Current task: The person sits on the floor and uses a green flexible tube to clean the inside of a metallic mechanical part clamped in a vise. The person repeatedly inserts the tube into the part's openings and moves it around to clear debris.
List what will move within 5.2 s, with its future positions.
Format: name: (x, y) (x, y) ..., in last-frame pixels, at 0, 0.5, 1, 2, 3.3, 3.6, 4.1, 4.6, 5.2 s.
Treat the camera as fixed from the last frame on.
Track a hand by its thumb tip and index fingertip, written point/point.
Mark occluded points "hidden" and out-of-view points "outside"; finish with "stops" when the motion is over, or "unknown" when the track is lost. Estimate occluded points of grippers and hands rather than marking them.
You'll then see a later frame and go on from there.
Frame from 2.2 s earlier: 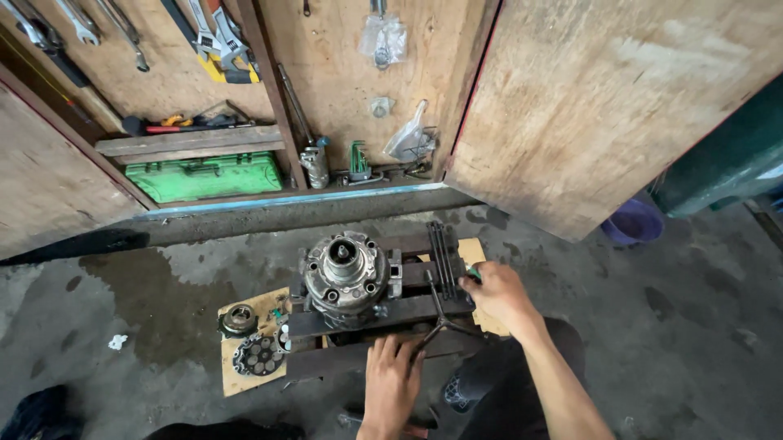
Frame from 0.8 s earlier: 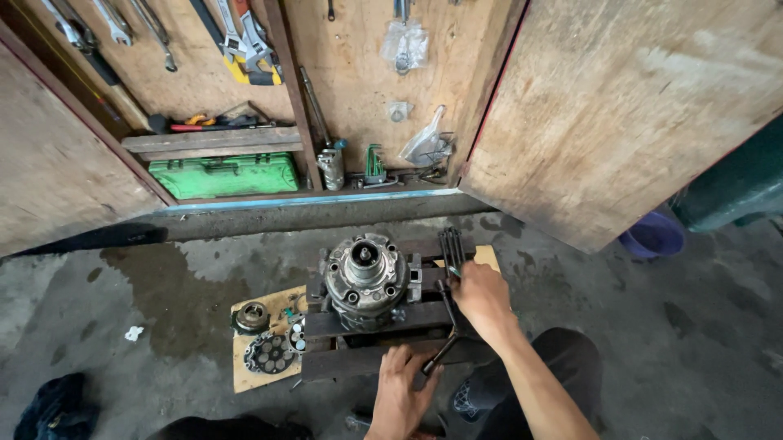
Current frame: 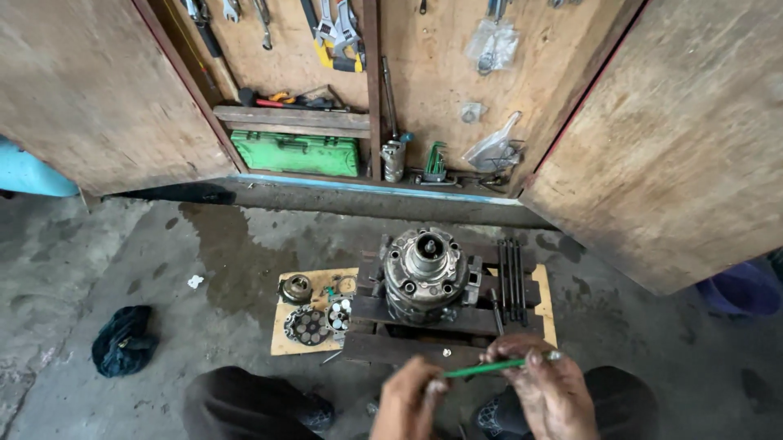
long green hex key (tube-like tool): (495, 365) (415, 365) (377, 328) (364, 323) (378, 335) (388, 337) (409, 344) (455, 280) (448, 259)
left hand: (440, 388)/(442, 383) (400, 305)/(417, 281) (404, 297)/(420, 273) (401, 299)/(419, 279) (402, 298)/(417, 279) (398, 304)/(418, 278) (396, 301)/(419, 278) (411, 289)/(416, 282) (411, 284)/(412, 281)
right hand: (535, 357)/(505, 351) (435, 416)/(407, 361) (353, 367)/(342, 360) (335, 356)/(323, 349) (356, 375)/(347, 366) (371, 386)/(364, 378) (399, 379)/(393, 378) (495, 280)/(490, 269) (478, 239)/(476, 241)

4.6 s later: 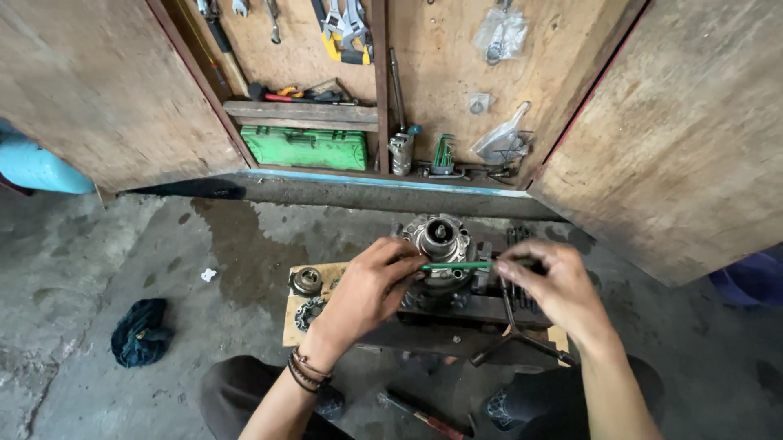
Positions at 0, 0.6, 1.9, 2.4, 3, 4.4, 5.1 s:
long green hex key (tube-like tool): (462, 265) (456, 244) (377, 305) (371, 308) (371, 315) (459, 252) (422, 327)
left hand: (419, 274)/(424, 267) (419, 268)/(420, 265) (406, 281)/(422, 259) (404, 287)/(424, 265) (405, 291)/(425, 263) (422, 273)/(424, 265) (404, 275)/(424, 258)
right hand: (503, 265)/(497, 254) (485, 224)/(483, 227) (341, 338)/(337, 322) (334, 335)/(331, 331) (343, 340)/(340, 334) (501, 225)/(493, 226) (424, 376)/(414, 365)

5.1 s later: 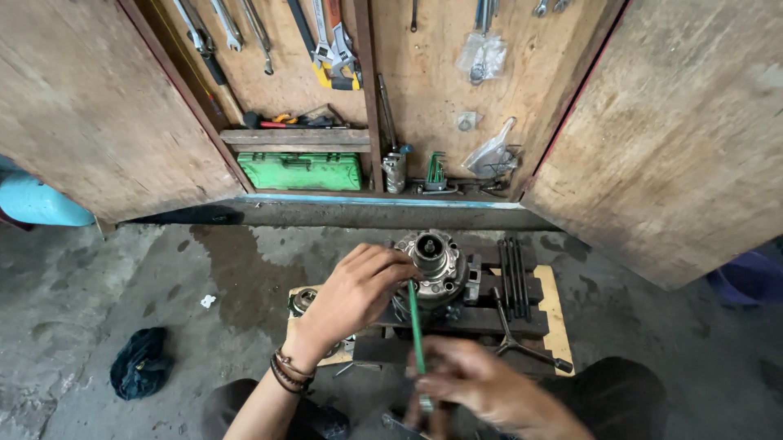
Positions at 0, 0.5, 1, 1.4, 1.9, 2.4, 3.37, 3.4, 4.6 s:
long green hex key (tube-like tool): (417, 340) (372, 325) (368, 322) (367, 314) (366, 319) (364, 322) (356, 314) (356, 314) (461, 284)
left hand: (398, 289)/(417, 272) (399, 300)/(416, 279) (401, 299)/(418, 283) (405, 303)/(422, 282) (408, 302)/(421, 286) (405, 298)/(422, 281) (402, 307)/(419, 288) (402, 307)/(419, 289) (418, 289)/(424, 275)
right hand: (421, 388)/(412, 378) (346, 356)/(341, 348) (341, 349)/(326, 354) (334, 335)/(310, 341) (331, 342)/(313, 349) (332, 345)/(319, 351) (331, 324)/(308, 327) (331, 323)/(308, 327) (500, 293)/(490, 307)

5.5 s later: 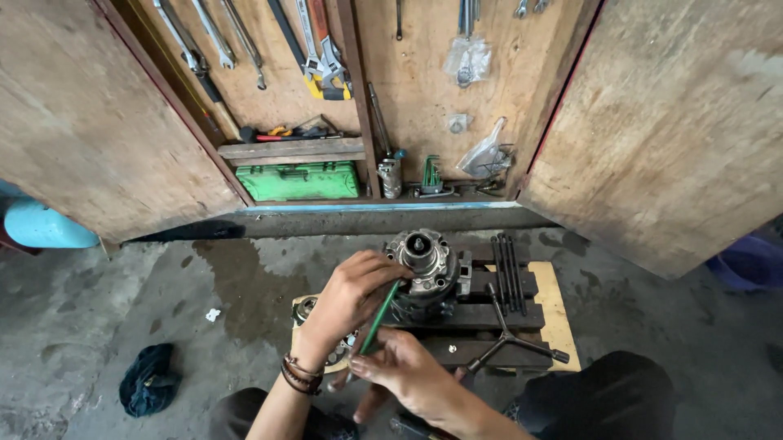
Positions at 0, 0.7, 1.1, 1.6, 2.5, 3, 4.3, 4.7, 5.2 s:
long green hex key (tube-like tool): (377, 324) (359, 321) (355, 319) (352, 313) (361, 311) (442, 317) (375, 331) (364, 324) (363, 324)
left hand: (397, 296)/(409, 272) (389, 300)/(408, 279) (392, 294)/(407, 281) (394, 295)/(410, 284) (403, 298)/(419, 286) (406, 293)/(416, 276) (389, 294)/(406, 277) stops
right hand: (351, 365)/(351, 362) (328, 351)/(319, 349) (325, 348)/(311, 350) (324, 333)/(306, 335) (331, 330)/(313, 331) (475, 352)/(459, 362) (356, 370)/(352, 364) (338, 358)/(331, 349) (334, 359)/(328, 352)

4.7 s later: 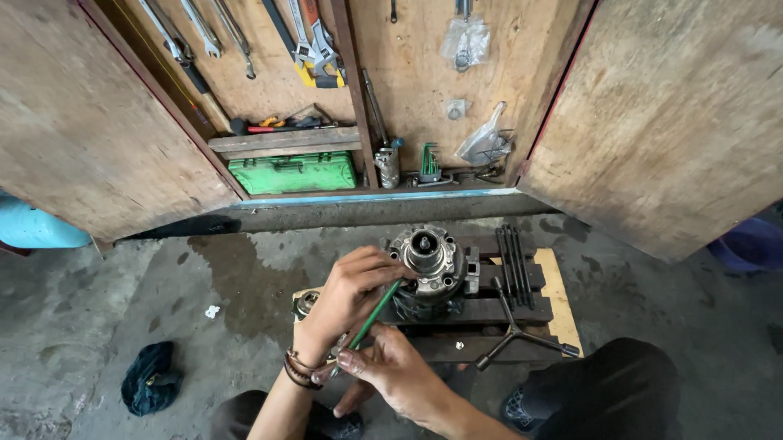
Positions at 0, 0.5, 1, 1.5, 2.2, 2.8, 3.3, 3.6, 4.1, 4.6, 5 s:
long green hex key (tube-like tool): (369, 323) (369, 322) (362, 313) (364, 313) (445, 260) (442, 271) (411, 332) (386, 333) (374, 330) (369, 325) (369, 325)
left hand: (392, 294)/(413, 274) (396, 296)/(415, 277) (396, 290)/(418, 277) (400, 292)/(420, 280) (415, 286)/(415, 272) (400, 285)/(402, 271) (399, 292)/(415, 275) (400, 300)/(417, 279) stops
right hand: (344, 359)/(336, 348) (340, 359)/(333, 352) (330, 343)/(314, 342) (335, 339)/(326, 346) (484, 248)/(484, 248) (500, 273)/(488, 270) (417, 392)/(413, 375) (366, 385)/(371, 365) (350, 375)/(348, 356) (337, 367)/(336, 355) (336, 361)/(327, 359)

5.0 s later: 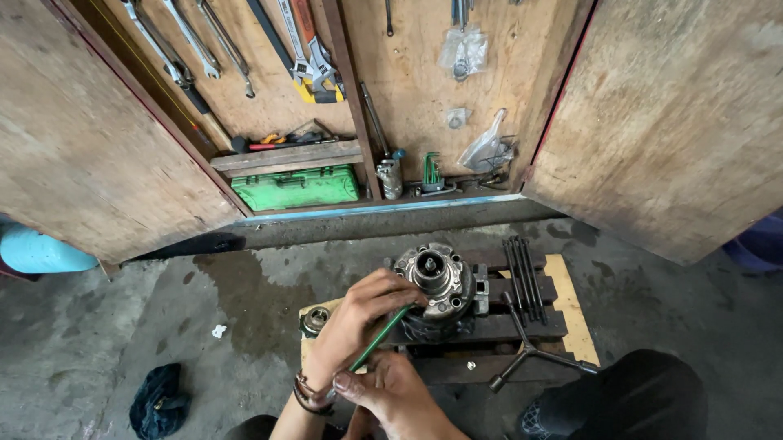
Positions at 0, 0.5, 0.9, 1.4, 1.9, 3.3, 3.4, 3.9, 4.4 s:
long green hex key (tube-like tool): (373, 346) (363, 338) (427, 352) (455, 267) (457, 282) (378, 346) (376, 347) (447, 333) (449, 269)
left hand: (405, 319)/(425, 301) (403, 321)/(423, 305) (407, 314)/(425, 298) (419, 306)/(422, 286) (411, 304)/(412, 292) (405, 317)/(421, 301) (404, 318)/(422, 302) (408, 312)/(421, 295) (422, 303)/(423, 291)
right hand: (341, 385)/(332, 382) (330, 367)/(315, 372) (431, 408)/(421, 409) (494, 240)/(493, 237) (514, 268)/(505, 260) (345, 400)/(336, 388) (341, 395)/(326, 391) (478, 379)/(457, 373) (480, 235)/(481, 224)

